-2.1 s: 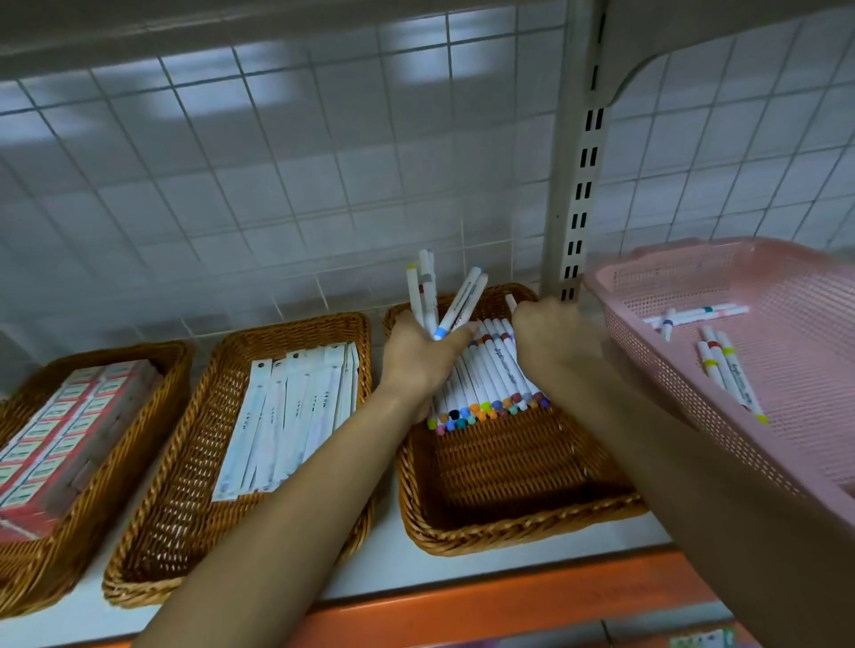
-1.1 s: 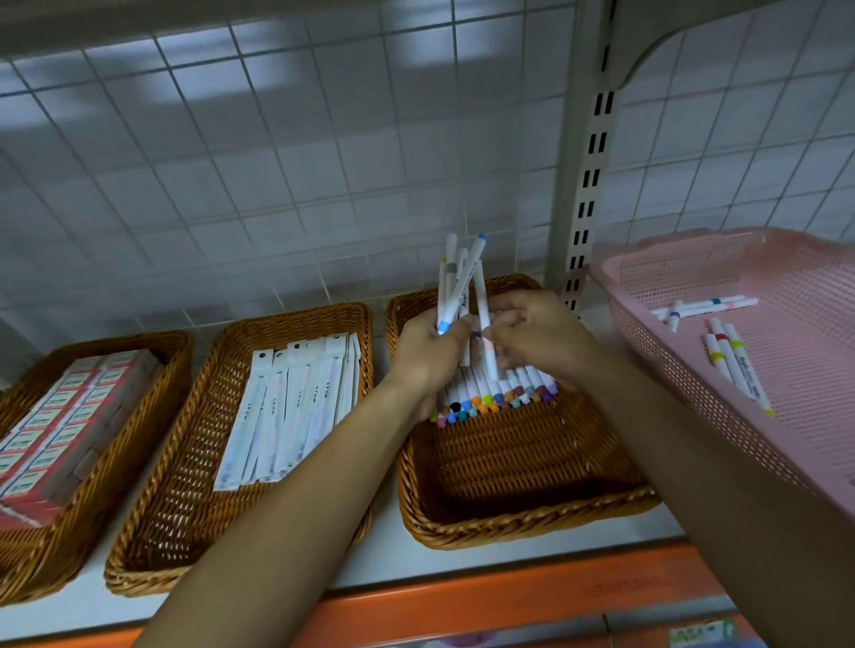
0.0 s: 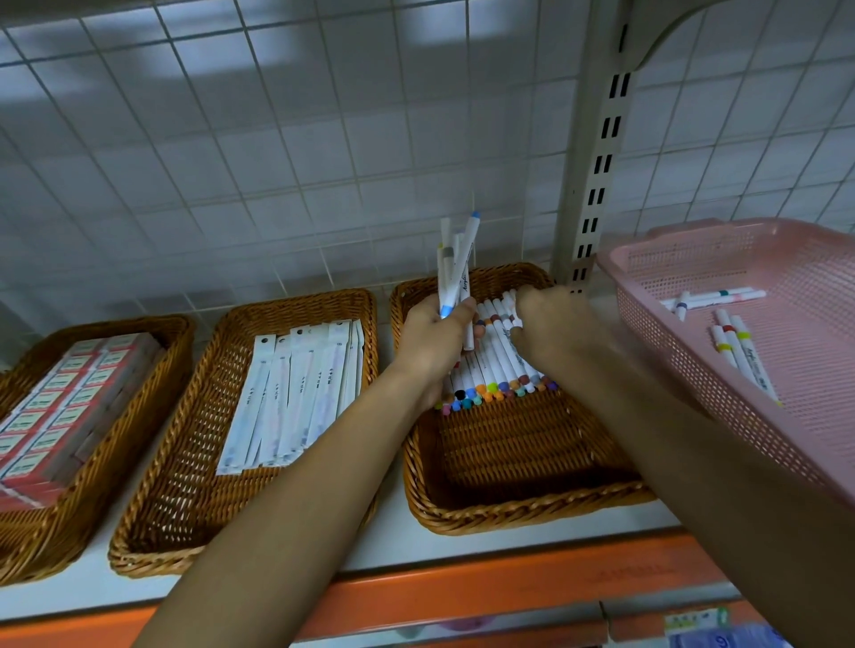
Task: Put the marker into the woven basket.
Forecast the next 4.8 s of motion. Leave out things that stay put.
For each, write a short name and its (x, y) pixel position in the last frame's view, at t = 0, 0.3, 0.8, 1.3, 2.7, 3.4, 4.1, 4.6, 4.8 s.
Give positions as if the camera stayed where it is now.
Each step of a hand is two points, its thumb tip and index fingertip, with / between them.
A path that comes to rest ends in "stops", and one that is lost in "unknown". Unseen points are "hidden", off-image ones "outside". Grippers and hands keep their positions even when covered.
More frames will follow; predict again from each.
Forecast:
white marker with yellow band: (441, 274) (448, 273) (450, 271) (434, 273) (456, 279) (452, 276) (463, 277) (471, 318) (470, 312)
white marker with grey band: (446, 254) (459, 253) (463, 253) hidden (467, 270) (482, 299) (489, 299) hidden hidden
white marker with purple band: (466, 301) (475, 302) (497, 310) (518, 294) hidden hidden hidden hidden hidden
white marker with red band: hidden hidden (469, 287) (462, 276) (500, 302) hidden hidden hidden hidden
left hand: (467, 297)/(471, 294) (473, 298)/(477, 295) (478, 302)/(491, 301) (463, 304)/(468, 296) (462, 305)/(476, 306) (468, 300)/(484, 307) (455, 297)/(471, 296) (456, 291)/(482, 297) (452, 289)/(477, 291)
right hand: (519, 319)/(524, 310) (526, 318)/(523, 310) (501, 304)/(483, 293) (503, 296)/(518, 288) (501, 314)/(498, 290) (485, 302)/(467, 295) (483, 320)/(479, 313) (476, 319)/(466, 300) (477, 303)/(472, 292)

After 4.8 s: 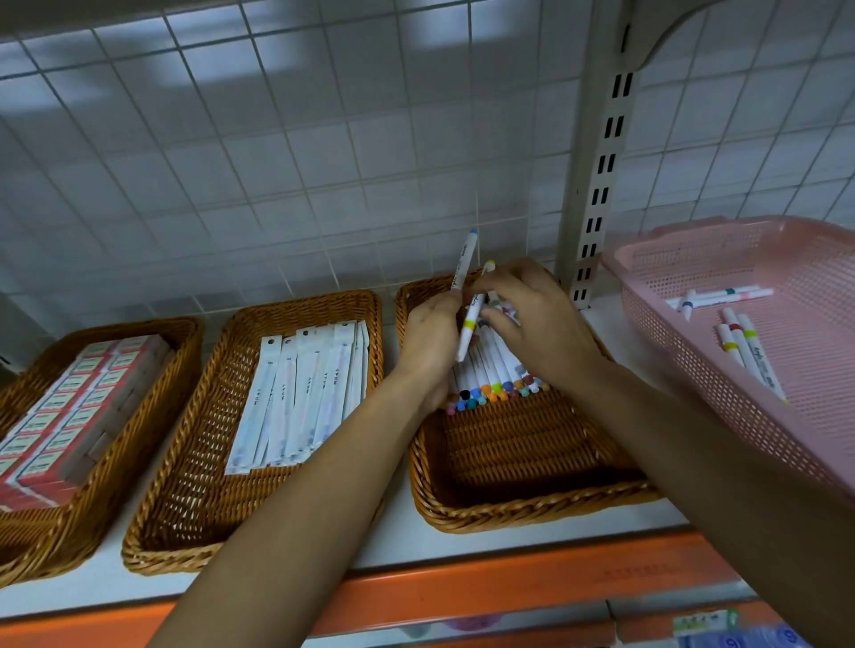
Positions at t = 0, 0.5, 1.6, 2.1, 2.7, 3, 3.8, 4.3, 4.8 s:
white marker with blue cap: (464, 265) (467, 286) hidden hidden hidden hidden hidden hidden hidden
white marker with yellow band: (474, 313) (488, 293) hidden hidden hidden hidden hidden hidden hidden
white marker with yellow cap: (763, 357) (763, 357) (763, 357) (763, 357) (763, 357) (763, 357) (763, 357) outside outside
white marker with lime cap: (731, 347) (731, 347) (731, 347) (731, 347) (731, 347) (731, 347) (731, 347) outside outside
white marker with red cap: (743, 345) (743, 345) (743, 345) (743, 345) (743, 345) (743, 345) (743, 345) (763, 371) (779, 280)
white marker with green cap: hidden hidden hidden hidden hidden hidden (680, 375) (699, 379) (744, 306)
white marker with indigo cap: (688, 305) (688, 305) (688, 305) (688, 305) (688, 305) hidden hidden hidden (766, 230)
white marker with pale pink cap: hidden hidden hidden hidden hidden hidden hidden (693, 369) (648, 354)
left hand: (457, 290)/(482, 292) (473, 296)/(481, 287) (515, 357)/(494, 338) (519, 390)/(504, 316) (540, 382)/(508, 313) (594, 311)/(582, 288) (707, 341)/(679, 339) (741, 347)/(719, 347) (779, 223)/(776, 262)
right hand: (482, 303)/(476, 292) (487, 319)/(486, 298) (520, 372)/(499, 331) (536, 367)/(526, 336) (542, 372)/(524, 324) (605, 313)/(594, 278) (752, 367)/(749, 352) (799, 372)/(758, 365) (811, 251)/(800, 266)

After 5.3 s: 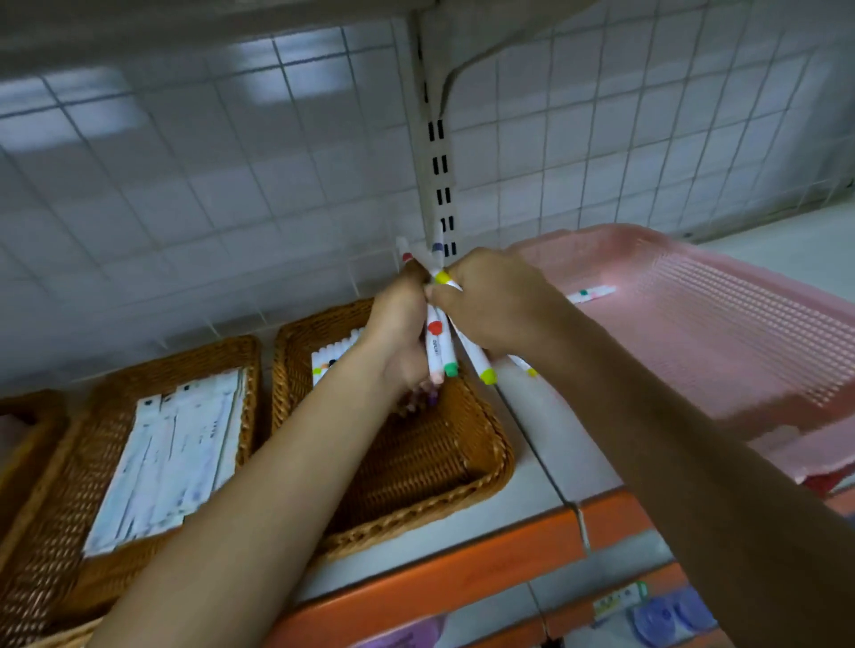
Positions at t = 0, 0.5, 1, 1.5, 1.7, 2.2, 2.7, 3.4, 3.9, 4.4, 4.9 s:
white marker with yellow cap: (514, 358) (341, 340) (324, 357) hidden hidden hidden hidden hidden hidden hidden hidden
white marker with lime cap: (468, 334) (289, 392) (292, 390) (298, 399) (283, 400) (322, 369) hidden hidden hidden hidden hidden
white marker with red cap: (425, 297) (279, 318) (276, 326) (283, 333) (278, 333) (282, 338) (279, 340) (278, 350) (302, 342) (295, 345) (295, 337)
white marker with green cap: (445, 341) (388, 352) (338, 363) (294, 372) (295, 372) (294, 372) (302, 363) (328, 355) hidden hidden hidden
white marker with indigo cap: (438, 261) (275, 302) (268, 315) (267, 303) (259, 305) (259, 308) (259, 311) (284, 343) (305, 330) (330, 373) hidden
white marker with pale pink cap: (434, 354) (295, 401) (290, 411) (281, 394) (283, 394) (280, 397) (281, 395) (284, 402) (286, 383) (298, 403) (290, 401)
left hand: (425, 259)/(466, 276) (297, 322)/(310, 332) (285, 331)/(294, 339) (298, 329)/(297, 339) (290, 329)/(291, 339) (281, 336)/(283, 333) (293, 332)/(294, 341) (283, 339)/(291, 337) (301, 334)/(311, 339) (268, 321)/(298, 334) (275, 314)/(292, 335)
right hand: (421, 279)/(443, 296) (354, 327)/(359, 330) (336, 355)/(339, 333) (310, 333)/(312, 343) (288, 384)/(300, 354) (328, 357)/(334, 340) (298, 348)/(306, 339) (324, 365)/(329, 354) (304, 328)/(295, 340) (316, 354)/(326, 340) (324, 333)/(318, 342)

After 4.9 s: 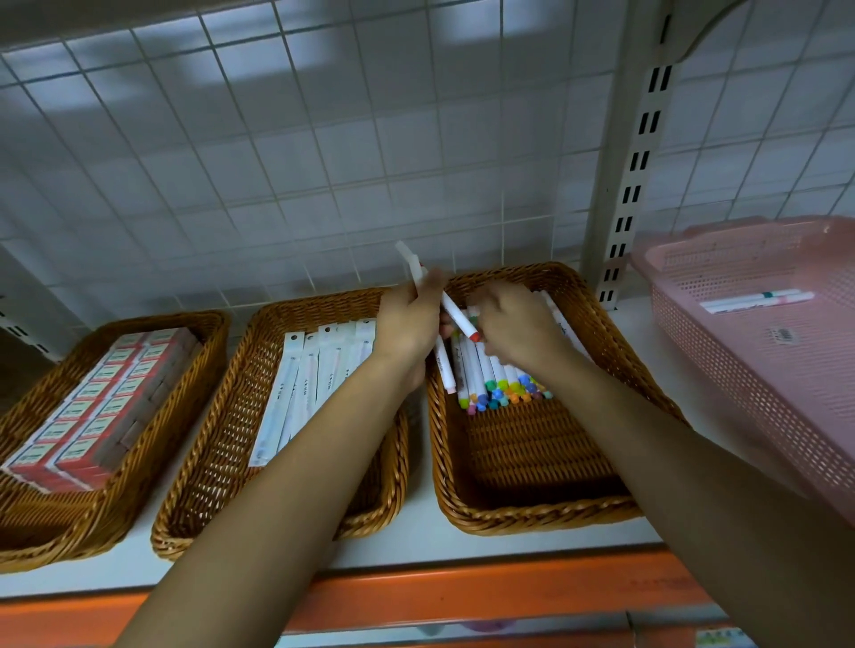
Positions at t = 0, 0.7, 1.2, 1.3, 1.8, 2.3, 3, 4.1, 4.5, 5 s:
white marker with red cap: (442, 297) (477, 350) hidden hidden hidden hidden hidden hidden hidden hidden
white marker with pink band: hidden hidden hidden hidden hidden hidden hidden (813, 493) (814, 367) (764, 316)
left hand: (440, 270)/(454, 294) (459, 296)/(432, 295) (475, 378)/(456, 343) (485, 410)/(472, 343) (494, 401)/(490, 342) (519, 377)/(499, 350) (575, 322)/(558, 290) (796, 453)/(812, 446) (797, 366)/(792, 355) (762, 317)/(727, 313)
right hand: (480, 297)/(467, 305) (455, 347)/(468, 330) (486, 334)/(471, 337) (493, 333)/(473, 331) (548, 385)/(515, 326) (527, 387)/(514, 322) (585, 328)/(575, 307) outside outside outside

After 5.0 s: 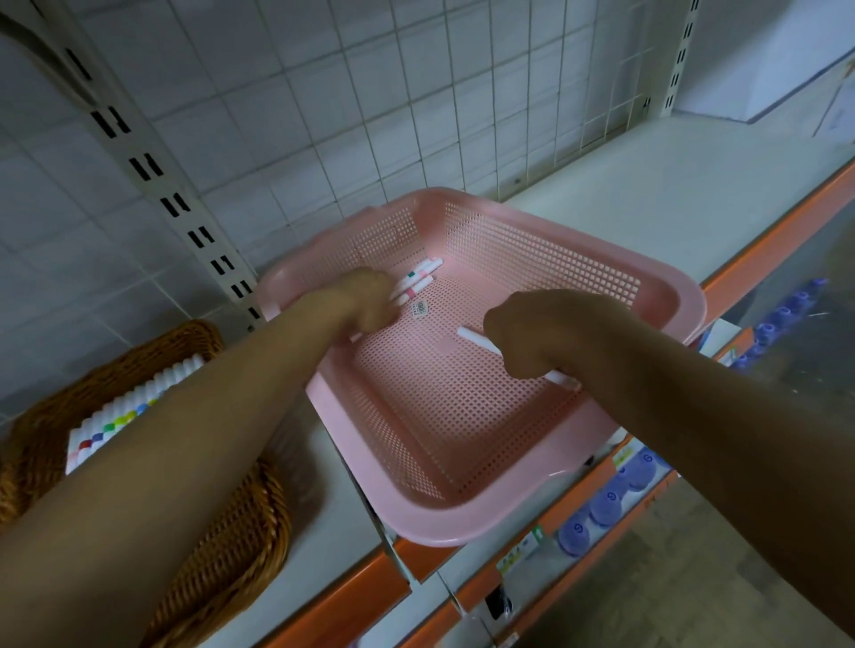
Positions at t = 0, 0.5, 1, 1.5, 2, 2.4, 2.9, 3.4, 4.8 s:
plain white marker: (514, 355) (493, 308) (339, 297) (75, 413) (70, 414) (151, 410) hidden hidden hidden
white marker with teal cap: (407, 277) (433, 264) (303, 260) (66, 393) (61, 454) (85, 440) (91, 435) (168, 408) hidden
white marker with pink band: (401, 298) (420, 292) (289, 325) (4, 452) outside (3, 467) (1, 448) (50, 454) (139, 438)
white marker with light pink band: (421, 274) (442, 251) (288, 253) (45, 379) (29, 443) (49, 442) (60, 425) (44, 398) (138, 463)
left hand: (400, 300)/(382, 303) (440, 290)/(433, 312) (318, 283)/(328, 285) (70, 404)/(65, 414) outside/(37, 440) (11, 442)/(50, 436) (36, 436)/(50, 436) (21, 407)/(52, 415) (131, 433)/(106, 422)
right hand: (512, 351)/(501, 345) (492, 306)/(503, 311) (325, 285)/(333, 265) (76, 436)/(64, 400) (66, 429)/(63, 407) (141, 421)/(160, 395) (26, 474)/(32, 453) (138, 427)/(148, 415) (163, 434)/(177, 416)

